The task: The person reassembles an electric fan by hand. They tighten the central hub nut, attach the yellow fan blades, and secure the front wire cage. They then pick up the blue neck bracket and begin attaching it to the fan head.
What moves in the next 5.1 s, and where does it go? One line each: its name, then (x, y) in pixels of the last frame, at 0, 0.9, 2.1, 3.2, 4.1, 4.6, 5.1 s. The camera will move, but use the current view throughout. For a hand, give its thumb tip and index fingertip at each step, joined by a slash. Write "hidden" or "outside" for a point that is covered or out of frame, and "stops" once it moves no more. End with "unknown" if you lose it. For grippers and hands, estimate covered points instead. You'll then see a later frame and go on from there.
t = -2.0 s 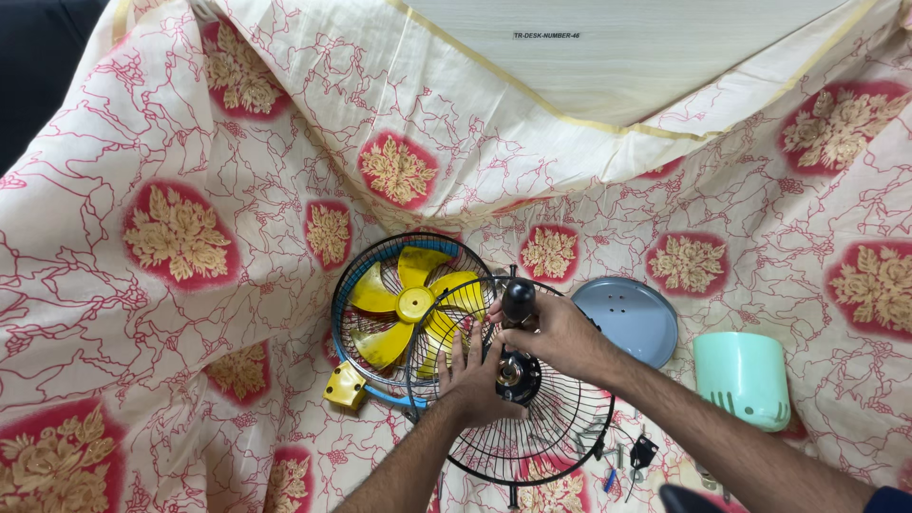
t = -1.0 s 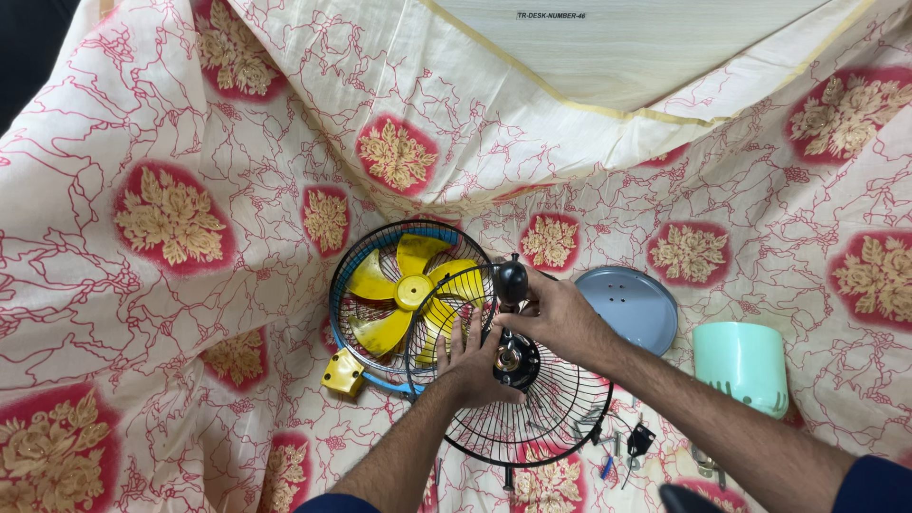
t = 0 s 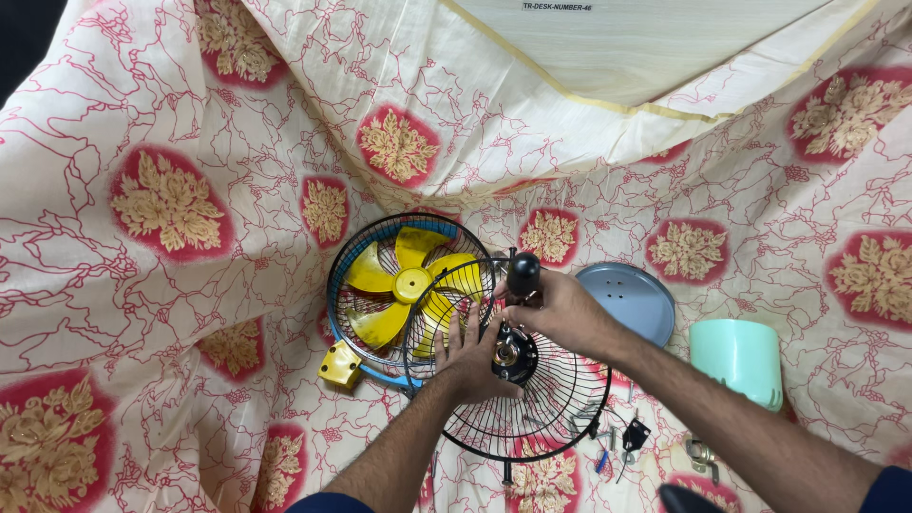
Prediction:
black-handled screwdriver: (522, 282) (519, 278) (530, 282) (493, 296) (507, 296) (489, 368) (585, 421)
right hand: (505, 315)/(501, 295) (511, 312)/(503, 292) (518, 310)/(516, 290) (488, 324)/(499, 293) (505, 326)/(511, 300) (509, 306)/(496, 300) (563, 347)/(562, 324)

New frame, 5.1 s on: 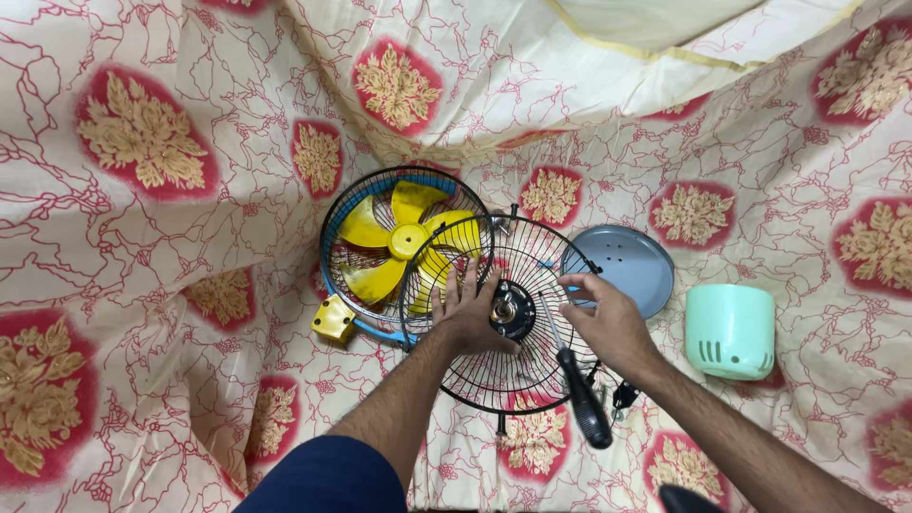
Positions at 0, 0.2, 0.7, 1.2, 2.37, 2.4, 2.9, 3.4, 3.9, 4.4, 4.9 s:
black-handled screwdriver: (577, 385) (577, 385) (572, 364) (592, 314) (668, 328) (664, 332) (615, 283) (516, 256) stops
red and black screwdriver with metal cap: (639, 333) (639, 333) (639, 333) (639, 333) (639, 333) (639, 333) (639, 333) (639, 333) (631, 304) (703, 298) (685, 235)
left hand: (516, 360)/(495, 268) (515, 360)/(495, 267) (516, 361)/(496, 267) (518, 352)/(483, 259) (537, 359)/(480, 264) stops
right hand: (562, 304)/(562, 282) (574, 318)/(580, 298) (552, 354)/(571, 321) (590, 339)/(594, 315) (653, 274)/(657, 279) (653, 281)/(656, 285) (632, 276)/(643, 259) (645, 285)/(653, 272) (618, 322)/(640, 296) (693, 305)/(722, 294) (680, 241)/(696, 228)

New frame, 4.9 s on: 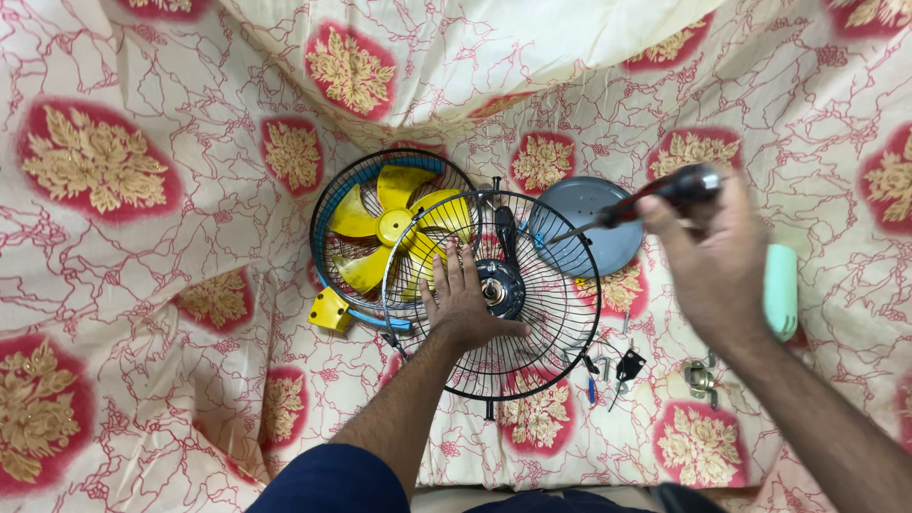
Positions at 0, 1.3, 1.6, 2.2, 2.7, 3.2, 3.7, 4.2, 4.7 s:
red and black screwdriver with metal cap: (648, 201) (464, 252) (463, 252) (485, 219) (467, 218) (461, 244) (456, 235) (476, 220) (463, 235)
right hand: (652, 207)/(670, 190) (499, 270)/(486, 243) (492, 271)/(494, 242) (496, 248)/(488, 226) (485, 244)/(489, 213) (477, 266)/(477, 231) (483, 261)/(480, 242) (482, 247)/(484, 226) (488, 259)/(485, 240)

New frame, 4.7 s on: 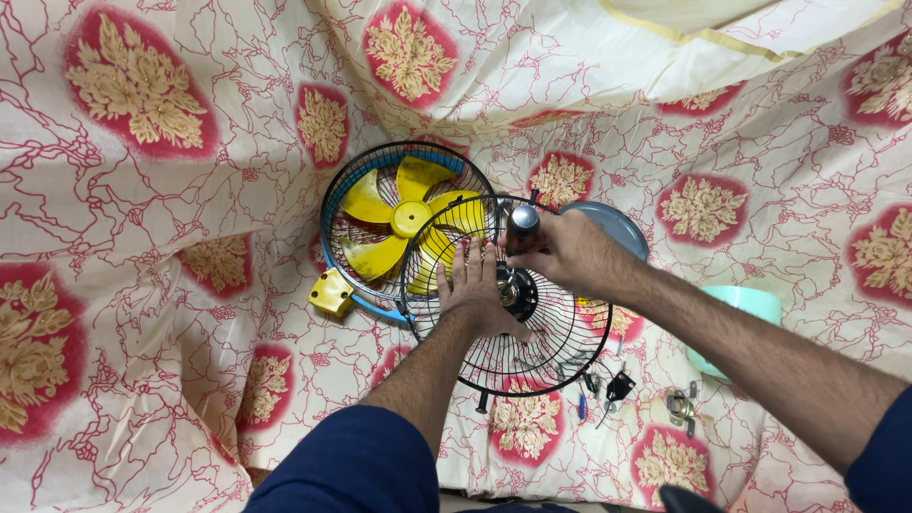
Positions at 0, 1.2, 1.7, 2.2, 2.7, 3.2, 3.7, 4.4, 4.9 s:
red and black screwdriver with metal cap: (520, 234) (542, 225) (528, 221) (540, 236) (538, 231) (527, 239) (526, 223) (538, 222) (528, 212)
right hand: (517, 264)/(515, 245) (510, 250)/(538, 250) (520, 253)/(512, 232) (509, 258)/(538, 253) (526, 264)/(517, 246) (515, 266)/(518, 240) (510, 249)/(522, 227) (521, 252)/(524, 232) (523, 247)/(511, 232)

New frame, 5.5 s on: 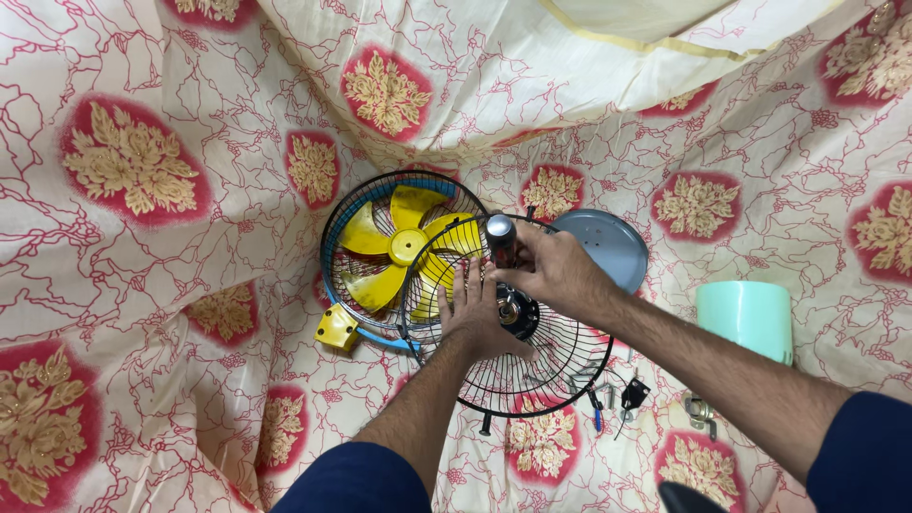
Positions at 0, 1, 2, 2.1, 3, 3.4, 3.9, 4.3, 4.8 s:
red and black screwdriver with metal cap: (502, 247) (502, 260) (542, 230) (528, 238) (513, 238) (514, 239) (503, 235) (517, 239) (516, 250)
right hand: (495, 275)/(502, 246) (498, 284)/(505, 266) (516, 264)/(539, 251) (507, 271)/(532, 255) (497, 269)/(515, 241) (511, 273)/(498, 257) (495, 269)/(504, 246) (514, 273)/(500, 258) (508, 284)/(521, 254)

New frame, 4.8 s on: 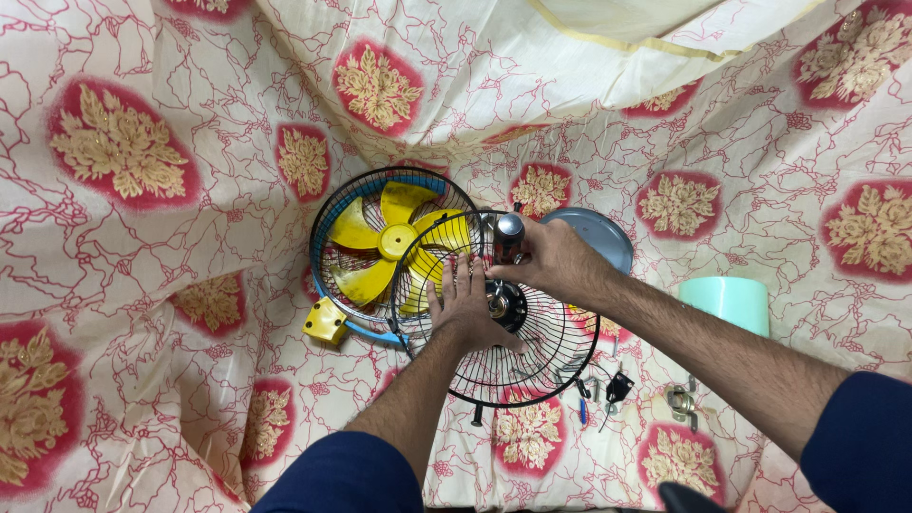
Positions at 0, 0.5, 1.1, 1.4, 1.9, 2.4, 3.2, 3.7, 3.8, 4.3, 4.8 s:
red and black screwdriver with metal cap: (506, 244) (515, 230) (523, 242) (532, 236) (543, 231) (656, 215) (603, 311) (590, 342) stops
left hand: (522, 357)/(476, 259) (524, 355)/(474, 258) (523, 357)/(475, 260) (524, 357)/(474, 258) (523, 358)/(474, 259) (526, 356)/(472, 258) (455, 314)/(426, 268) (403, 304)/(401, 294) (405, 304)/(402, 295) (402, 314)/(402, 307) (381, 293)/(379, 296)
right hand: (498, 277)/(511, 248) (507, 265)/(497, 249) (501, 269)/(513, 259) (517, 274)/(508, 253) (515, 264)/(535, 263) (627, 226)/(627, 237) (614, 328)/(622, 310) (593, 300)/(580, 303) (593, 301)/(581, 302) (595, 303)/(585, 303) (613, 316)/(613, 307)

